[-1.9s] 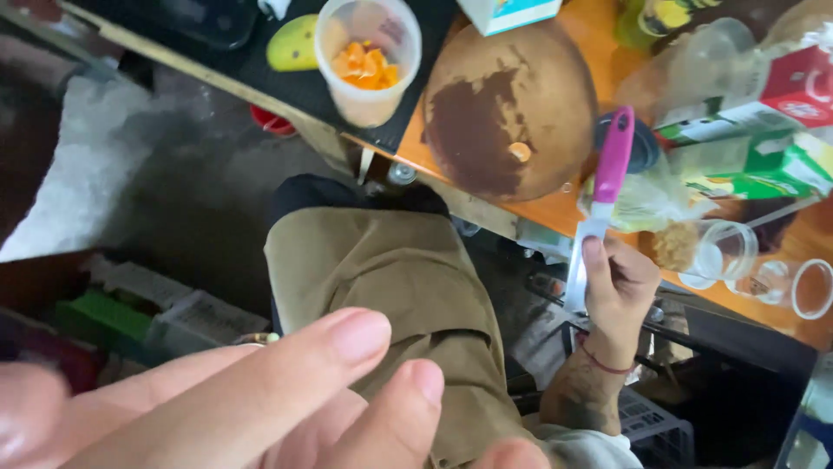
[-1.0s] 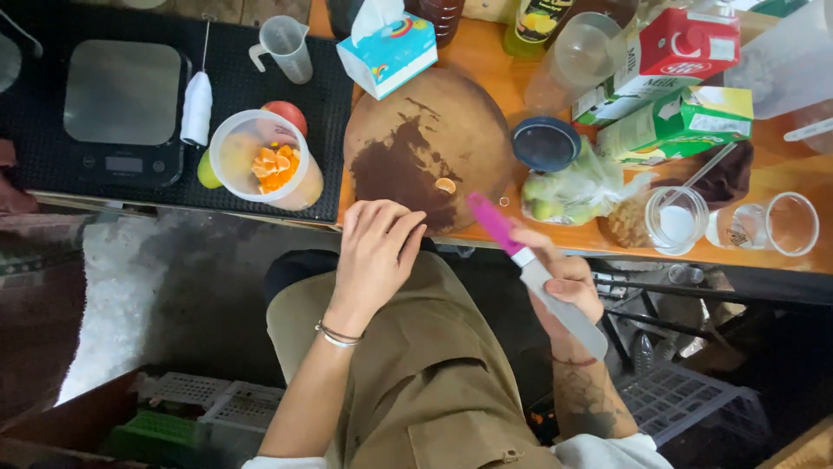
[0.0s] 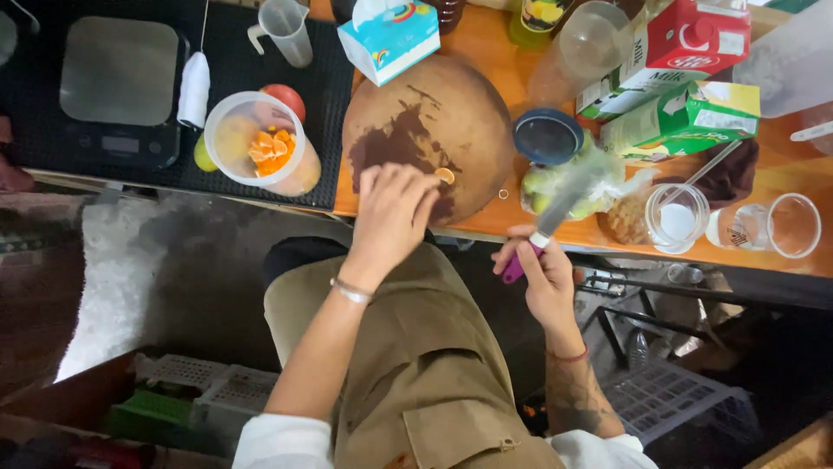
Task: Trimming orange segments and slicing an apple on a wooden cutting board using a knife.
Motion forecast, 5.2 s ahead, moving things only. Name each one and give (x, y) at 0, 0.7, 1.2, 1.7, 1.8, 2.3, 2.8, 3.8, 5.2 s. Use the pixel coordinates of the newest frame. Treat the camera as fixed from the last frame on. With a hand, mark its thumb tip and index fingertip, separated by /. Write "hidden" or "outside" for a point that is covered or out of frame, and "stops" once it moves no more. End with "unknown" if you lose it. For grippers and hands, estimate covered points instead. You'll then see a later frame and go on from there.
knife with pink handle: (549, 224) (473, 227) (463, 233) (461, 233) (461, 232) (462, 234) (481, 245) (434, 226) (423, 230)
small orange segment: (444, 175) (428, 192) (429, 190) (429, 190) (431, 189) (431, 190) (432, 199) (413, 262) (402, 262)
left hand: (437, 195)/(437, 186) (428, 196)/(416, 193) (423, 192)/(418, 194) (422, 190)/(419, 196) (422, 189)/(419, 195) (422, 190)/(418, 198) (425, 201)/(423, 205) (403, 268)/(402, 263) (397, 270)/(391, 261)
right hand: (524, 245)/(510, 232) (486, 251)/(472, 248) (472, 251)/(471, 251) (472, 252)/(469, 248) (470, 250)/(469, 247) (467, 253)/(472, 246) (488, 270)/(484, 264) (425, 256)/(414, 255) (418, 257)/(403, 258)

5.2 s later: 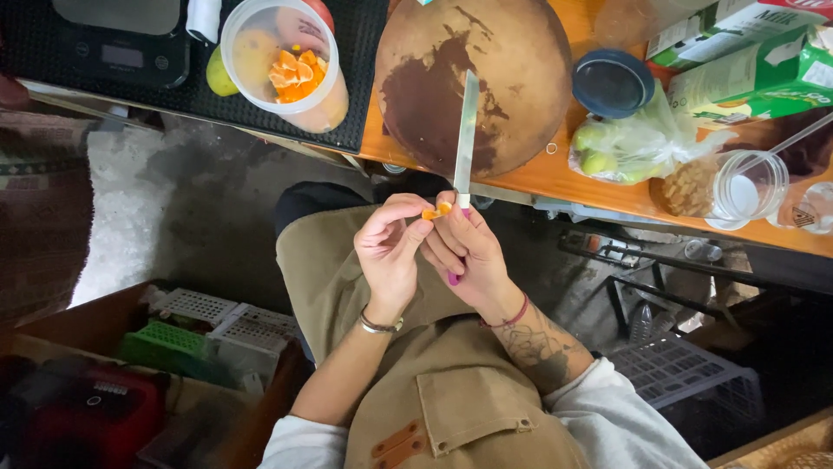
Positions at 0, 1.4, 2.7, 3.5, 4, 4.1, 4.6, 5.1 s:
knife with pink handle: (463, 176) (501, 167) (416, 183) (239, 360) (227, 400) (229, 397) (210, 413) outside
small orange segment: (436, 211) (442, 206) (401, 236) (136, 440) outside outside outside outside
left hand: (431, 219)/(425, 209) (431, 214)/(426, 204) (402, 246)/(401, 220) (156, 432)/(139, 440) (131, 464)/outside (131, 464)/outside outside outside
right hand: (455, 206)/(438, 206) (466, 207)/(450, 201) (412, 223)/(410, 251) (268, 359)/(265, 357) (250, 392)/(231, 388) (250, 389)/(230, 387) (232, 404)/(212, 407) (239, 461)/outside

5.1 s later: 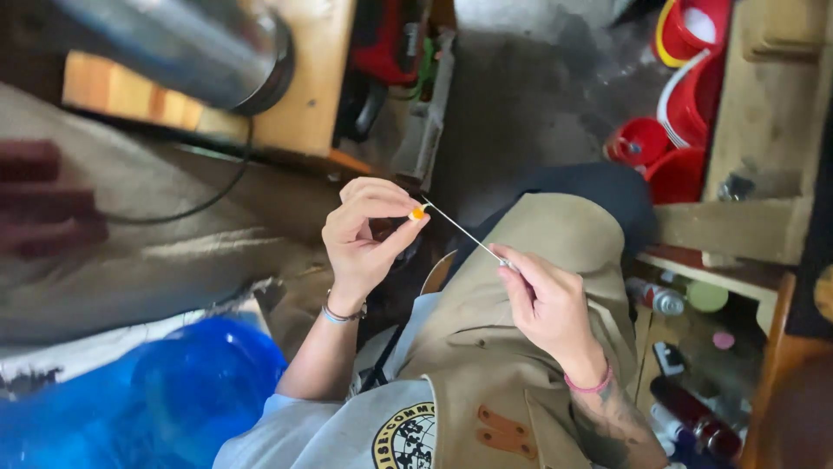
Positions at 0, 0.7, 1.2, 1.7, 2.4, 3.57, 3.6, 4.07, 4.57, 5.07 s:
knife with pink handle: (482, 245) (356, 282) (349, 294) (416, 270) (757, 376) outside outside outside outside outside
small orange segment: (416, 214) (313, 259) (302, 262) (304, 252) (671, 261) hidden hidden hidden hidden hidden
clear plastic container of orange pieces: (825, 294) (825, 294) (825, 294) (825, 294) (825, 294) outside outside outside outside outside
left hand: (425, 218)/(417, 214) (322, 260)/(311, 262) (299, 257)/(295, 260) (303, 266)/(316, 260) (682, 287)/(653, 260) outside outside outside outside outside
right hand: (508, 266)/(493, 249) (420, 275)/(405, 267) (412, 287)/(397, 279) (465, 274)/(448, 266) (671, 360)/(654, 346) (693, 455)/(661, 445) (697, 459)/(656, 456) (694, 458)/(670, 431) outside/(669, 457) outside

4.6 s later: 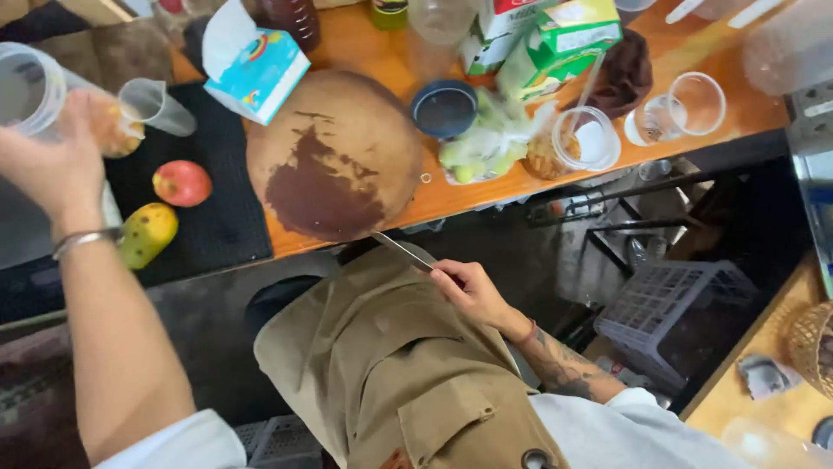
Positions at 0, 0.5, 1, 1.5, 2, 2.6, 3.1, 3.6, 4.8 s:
knife with pink handle: (419, 262) (449, 218) (438, 239) (409, 247) (372, 155) (318, 188) stops
clear plastic container of orange pieces: (65, 107) (73, 143) (73, 143) (73, 143) (73, 143) (73, 143) (73, 143) (73, 143) hidden
red-yellow apple: (182, 184) (182, 184) (185, 183) (227, 267) (323, 314) stops
white tissue: (228, 35) (228, 35) (228, 35) hidden hidden (208, 64) (231, 162) (267, 245) (303, 249)
left hand: (82, 89)/(23, 99) (203, 188)/(156, 168) (216, 192)/(164, 171) (222, 277)/(202, 247) (317, 318)/(315, 298) (308, 327)/(321, 302) (306, 324)/(323, 302) stops
right hand: (433, 273)/(427, 281) (449, 239)/(441, 240) (444, 256)/(435, 257) (422, 262)/(415, 264) (404, 161)/(409, 150) (241, 6)/(217, 4) (279, 64)/(264, 91) (301, 213)/(274, 204) (327, 225)/(325, 242)

